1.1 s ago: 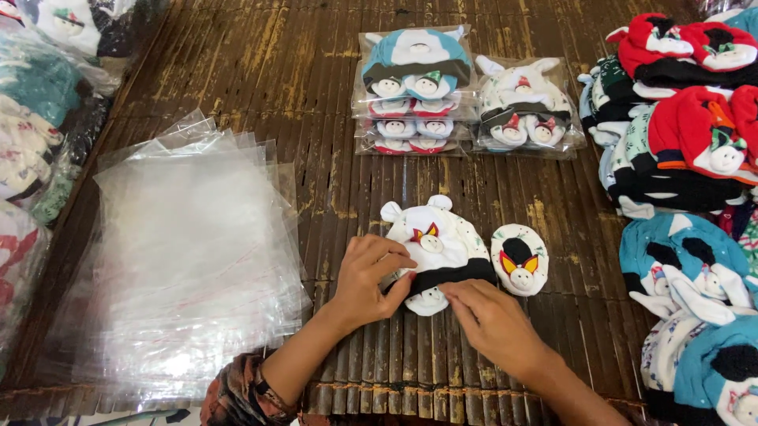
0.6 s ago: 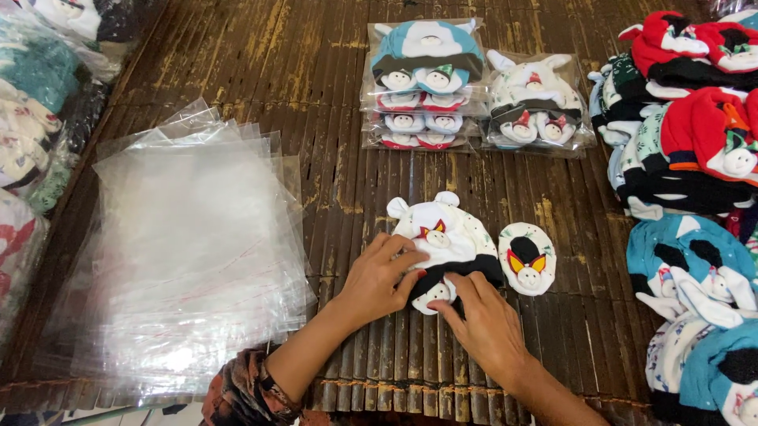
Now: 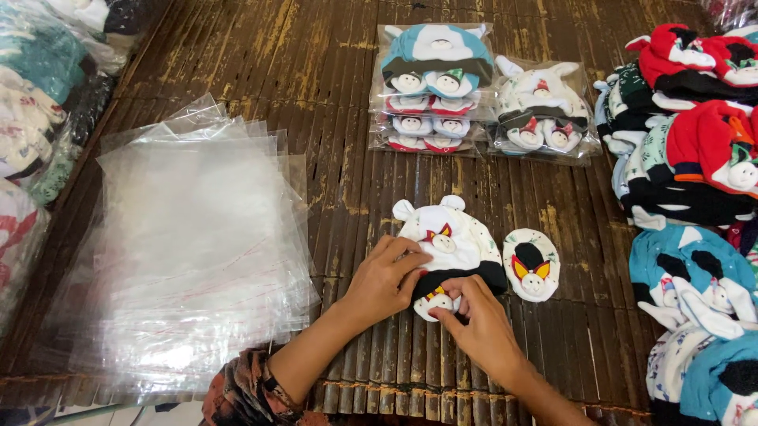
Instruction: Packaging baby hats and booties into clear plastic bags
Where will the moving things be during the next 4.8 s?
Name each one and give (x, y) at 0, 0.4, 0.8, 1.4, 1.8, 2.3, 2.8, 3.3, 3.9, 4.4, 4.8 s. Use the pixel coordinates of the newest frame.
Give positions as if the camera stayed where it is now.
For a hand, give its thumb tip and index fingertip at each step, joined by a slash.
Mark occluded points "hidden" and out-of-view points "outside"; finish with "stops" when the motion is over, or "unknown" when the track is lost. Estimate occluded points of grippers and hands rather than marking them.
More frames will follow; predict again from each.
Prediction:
white bootie with yellow-eared animal face: (531, 264) (531, 264) (531, 264) (531, 264) (531, 264) (530, 259) (539, 256) (525, 274) (466, 304) (465, 295) (478, 294)
left hand: (417, 271)/(429, 260) (413, 271)/(428, 262) (416, 271)/(427, 262) (412, 289)/(426, 279) (411, 292)/(426, 285) (417, 267)/(424, 260) (464, 290)/(472, 282) (457, 276)/(457, 275) (469, 273)/(469, 271) (469, 279)/(470, 276) (462, 298)/(469, 270)
right hand: (434, 313)/(444, 291) (436, 312)/(440, 292) (426, 305)/(432, 296) (444, 300)/(446, 287) (466, 285)/(466, 285) (529, 308)/(520, 264) (547, 275)/(547, 260) (527, 312)/(539, 269) (469, 338)/(452, 313) (465, 319)/(462, 286) (491, 314)/(499, 297)

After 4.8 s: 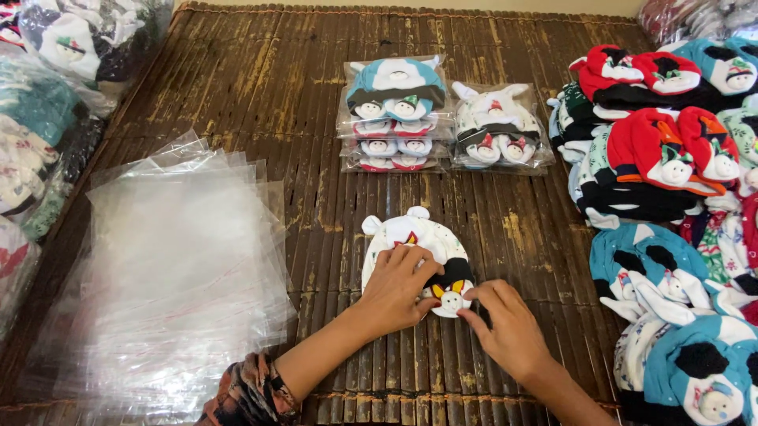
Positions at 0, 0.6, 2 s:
left hand: (434, 301)/(438, 273) (431, 302)/(442, 275) (402, 287)/(402, 279)
right hand: (464, 315)/(470, 298) (455, 301)/(452, 292) (453, 294)/(450, 287)

